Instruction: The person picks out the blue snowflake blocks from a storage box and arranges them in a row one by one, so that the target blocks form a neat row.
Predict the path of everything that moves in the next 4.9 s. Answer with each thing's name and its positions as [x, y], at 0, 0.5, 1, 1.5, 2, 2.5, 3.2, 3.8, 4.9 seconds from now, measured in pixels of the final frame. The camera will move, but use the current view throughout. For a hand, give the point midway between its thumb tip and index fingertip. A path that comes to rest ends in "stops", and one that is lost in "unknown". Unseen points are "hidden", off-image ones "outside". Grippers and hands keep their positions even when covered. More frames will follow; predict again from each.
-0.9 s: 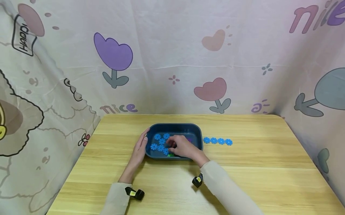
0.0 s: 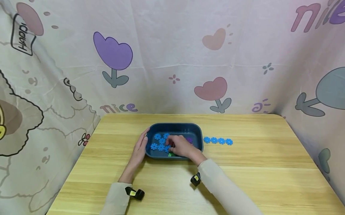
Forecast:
blue snowflake block: [168, 149] [169, 145] [172, 141] [181, 139] [190, 137] [201, 134] [222, 133] [236, 135] [238, 143]
right hand: [163, 149] [164, 143] [168, 141] [176, 139] [187, 137] [198, 135] [219, 135] [234, 136] [236, 144]

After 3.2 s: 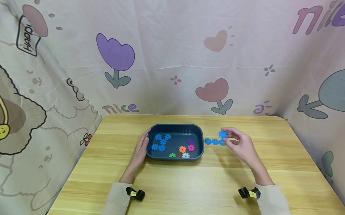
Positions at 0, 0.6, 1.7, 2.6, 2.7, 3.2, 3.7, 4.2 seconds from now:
blue snowflake block: [223, 134] [238, 137] [239, 144] stops
right hand: [220, 136] [235, 138] [237, 145] [236, 145] [236, 145] [237, 143] [232, 139] [211, 140]

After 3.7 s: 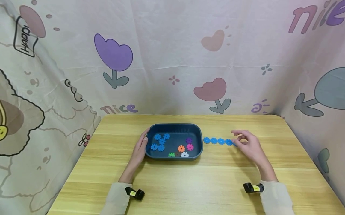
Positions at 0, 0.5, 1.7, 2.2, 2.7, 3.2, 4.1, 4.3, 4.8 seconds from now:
blue snowflake block: [167, 136] [167, 136] [167, 136] [167, 136] [166, 140] [167, 141] [172, 136] [175, 135] [182, 133]
right hand: [230, 137] [210, 139] [167, 136] [162, 137] [163, 140] [163, 141] [168, 135] [171, 134] [179, 134]

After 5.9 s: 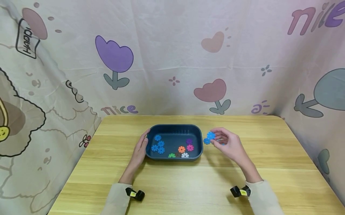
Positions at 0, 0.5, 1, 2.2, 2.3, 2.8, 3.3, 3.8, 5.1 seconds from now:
blue snowflake block: [211, 136] [226, 136] [238, 137] [244, 145] stops
right hand: [208, 137] [224, 138] [237, 139] [243, 146] [244, 146] [243, 145] [244, 144] [232, 139] [175, 146]

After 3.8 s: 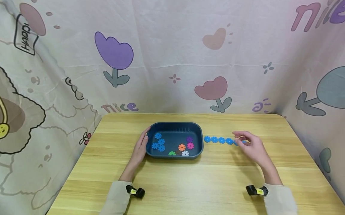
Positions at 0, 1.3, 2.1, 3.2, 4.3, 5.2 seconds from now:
blue snowflake block: [162, 148] [162, 148] [162, 148] [162, 148] [172, 136] [188, 137]
right hand: [233, 138] [175, 144] [158, 146] [157, 148] [168, 137] [185, 139]

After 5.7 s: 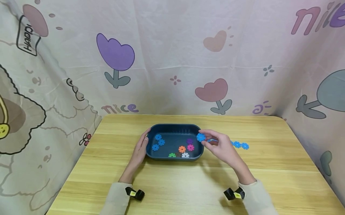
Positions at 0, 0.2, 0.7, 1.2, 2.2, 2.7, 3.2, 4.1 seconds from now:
blue snowflake block: [201, 137] [207, 137] [224, 134] [241, 132] [255, 145] [254, 146] [253, 147] hidden
right hand: [198, 139] [204, 138] [222, 136] [239, 133] [253, 146] [253, 147] [252, 147] [245, 140]

